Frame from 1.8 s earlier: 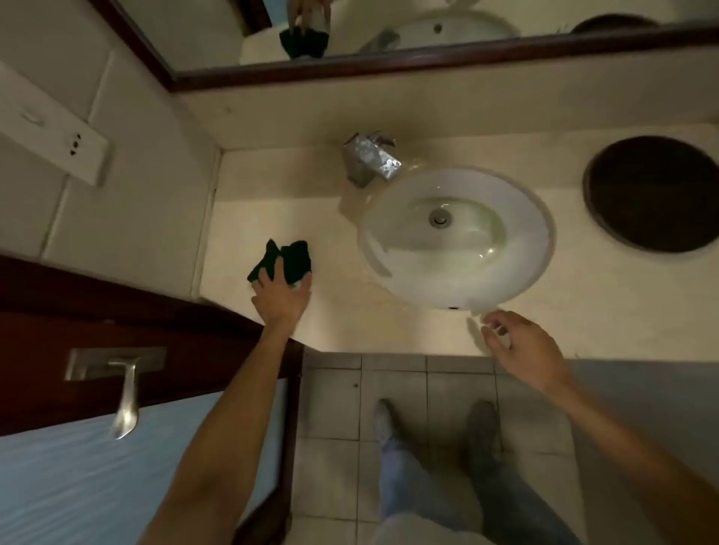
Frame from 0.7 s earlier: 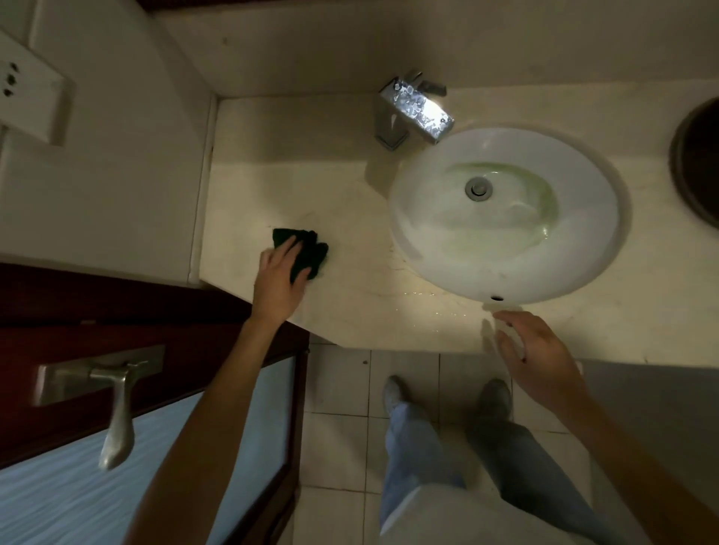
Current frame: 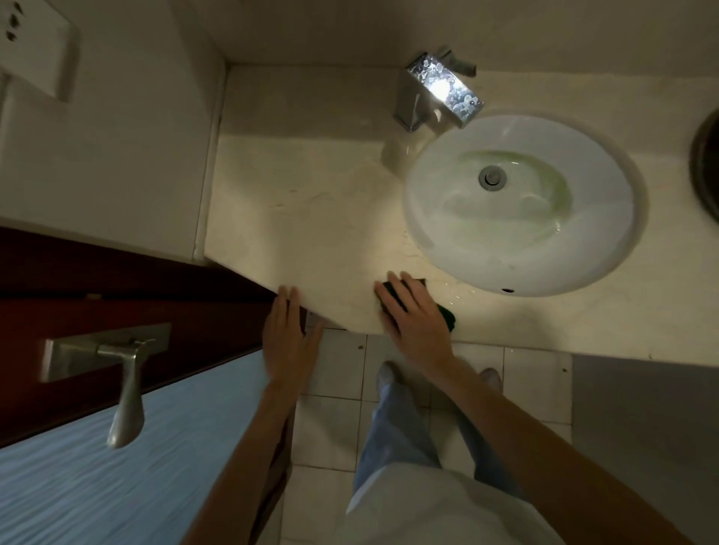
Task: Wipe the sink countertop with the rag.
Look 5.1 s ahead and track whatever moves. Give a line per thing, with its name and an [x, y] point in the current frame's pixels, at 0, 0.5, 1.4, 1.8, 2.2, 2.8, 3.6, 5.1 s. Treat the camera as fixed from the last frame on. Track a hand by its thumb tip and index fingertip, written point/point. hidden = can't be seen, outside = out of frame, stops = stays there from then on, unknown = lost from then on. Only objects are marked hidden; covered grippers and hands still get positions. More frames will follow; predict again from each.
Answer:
dark green rag: [416, 305] [539, 312] [623, 298] outside outside outside [675, 235] [634, 101]
left hand: [324, 321]/[290, 291] [348, 325]/[308, 296] [511, 340]/[449, 307] [516, 342]/[465, 306] [556, 357]/[546, 312] [557, 354]/[527, 300] [551, 345]/[522, 286] [494, 308]/[420, 266]
right hand: [383, 311]/[384, 282] [522, 305]/[529, 282] [608, 307]/[603, 285] outside outside outside [676, 250]/[678, 223] [653, 84]/[651, 65]

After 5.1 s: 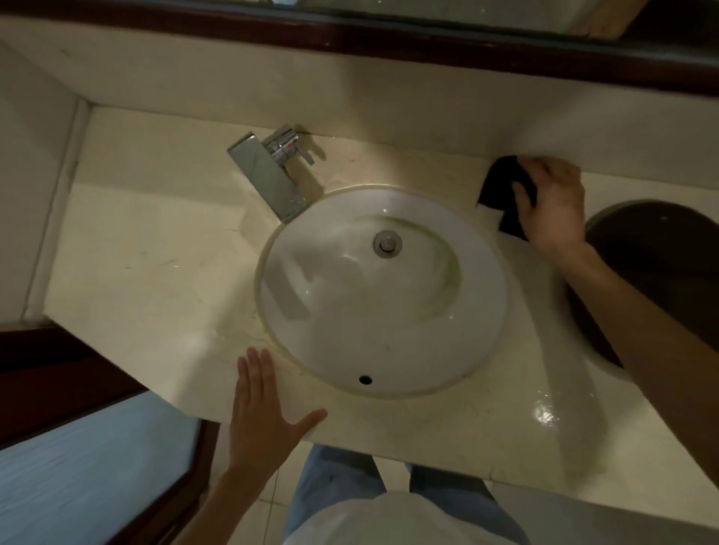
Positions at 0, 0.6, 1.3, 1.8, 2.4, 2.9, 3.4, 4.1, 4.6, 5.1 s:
dark green rag: [508, 196] [391, 167] [317, 166] [205, 238] [225, 373] [232, 319] [482, 393] [496, 364] [524, 270] [403, 169]
left hand: [326, 412]/[261, 354] [327, 406]/[263, 354] [286, 418]/[225, 363] [275, 418]/[207, 368] [231, 434]/[168, 384] [235, 438]/[170, 383] [330, 429]/[281, 358] [337, 433]/[293, 360] [338, 431]/[292, 359] [338, 426]/[291, 358]
right hand: [523, 182]/[526, 160] [402, 189]/[393, 161] [320, 156]/[311, 140] [217, 242]/[207, 221] [233, 387]/[215, 389] [234, 322]/[221, 330] [486, 388]/[487, 368] [502, 382]/[505, 353] [525, 287]/[542, 259] [410, 181]/[406, 157]

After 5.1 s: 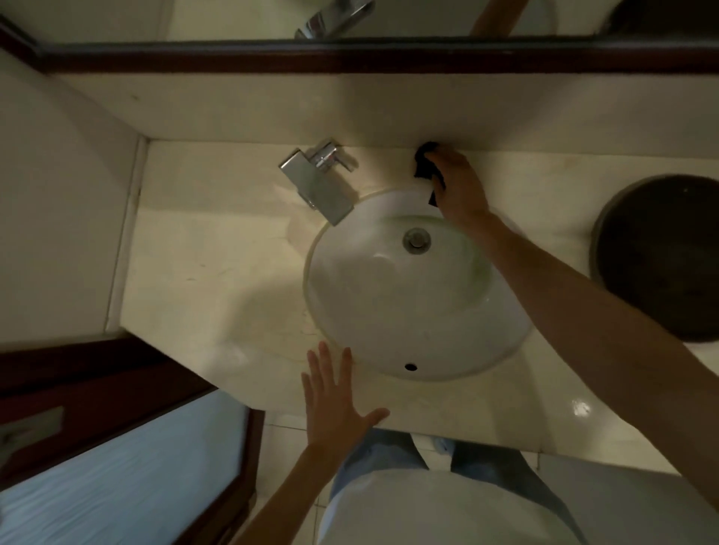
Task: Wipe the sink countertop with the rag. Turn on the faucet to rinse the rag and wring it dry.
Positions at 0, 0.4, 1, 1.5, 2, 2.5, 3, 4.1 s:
dark green rag: [428, 169] [359, 212] [361, 200] [286, 232] [362, 377] [513, 353] [422, 292] [359, 249]
left hand: [390, 407]/[341, 348] [386, 408]/[340, 348] [375, 404]/[332, 346] [302, 402]/[239, 368] [299, 406]/[237, 370] [302, 404]/[239, 367] [355, 214]/[346, 192] [323, 255]/[323, 242]
right hand: [436, 178]/[430, 158] [349, 206]/[330, 194] [359, 200]/[342, 185] [300, 241]/[283, 224] [346, 398]/[344, 378] [516, 360]/[497, 338] [418, 269]/[422, 270] [353, 242]/[363, 238]

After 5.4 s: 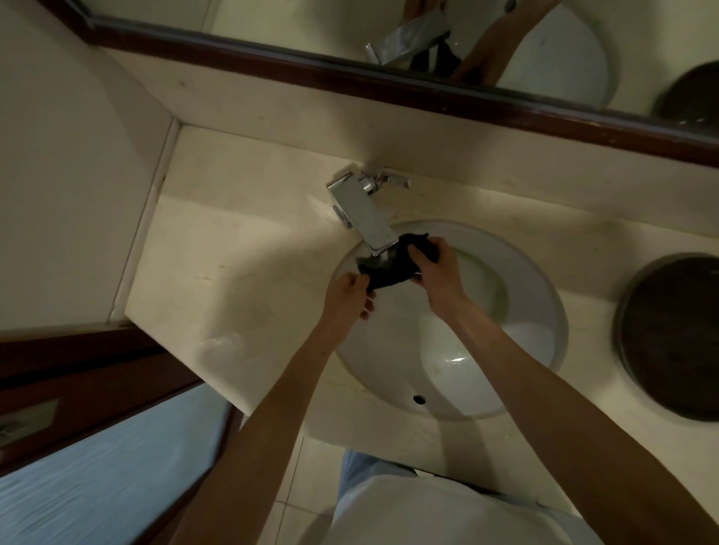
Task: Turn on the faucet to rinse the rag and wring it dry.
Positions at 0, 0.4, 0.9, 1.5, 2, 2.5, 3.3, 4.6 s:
dark green rag: [395, 262] [386, 278] [395, 271] [404, 265] [392, 272] [391, 274] [453, 309] [431, 346]
left hand: [364, 278]/[371, 286] [368, 257]/[379, 276] [388, 261]/[385, 282] [372, 260]/[371, 262] [378, 299]/[396, 275] [371, 243]/[377, 241] [443, 285]/[436, 259] [429, 375]/[415, 342]
right hand: [408, 250]/[416, 249] [389, 255]/[385, 271] [397, 237]/[401, 256] [421, 257]/[429, 255] [393, 237]/[374, 254] [388, 253]/[384, 266] [464, 295]/[456, 300] [441, 345]/[439, 332]

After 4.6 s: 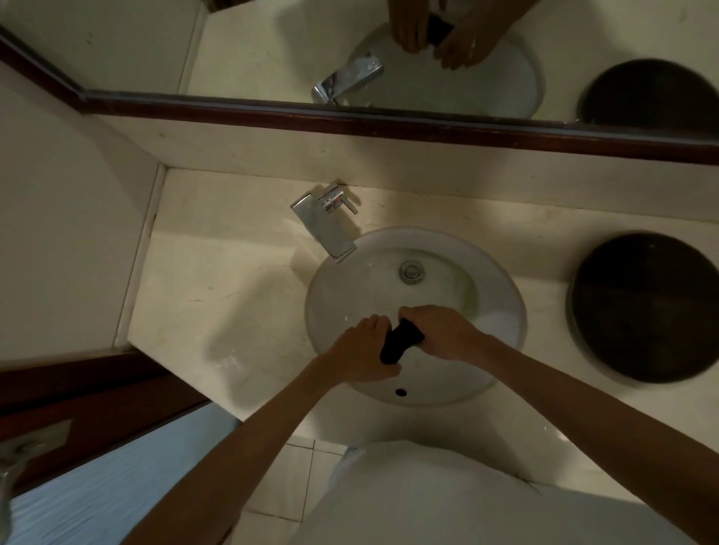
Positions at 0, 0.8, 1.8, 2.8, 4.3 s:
dark green rag: [400, 339] [398, 329] [385, 343] [405, 321] [401, 323]
left hand: [399, 365]/[386, 337] [389, 323]/[380, 328] [398, 367]/[415, 349] [387, 304]/[380, 310] [382, 319]/[379, 311]
right hand: [409, 338]/[407, 326] [402, 347]/[412, 344] [392, 312]/[388, 312] [390, 313]/[406, 336] [388, 321]/[408, 339]

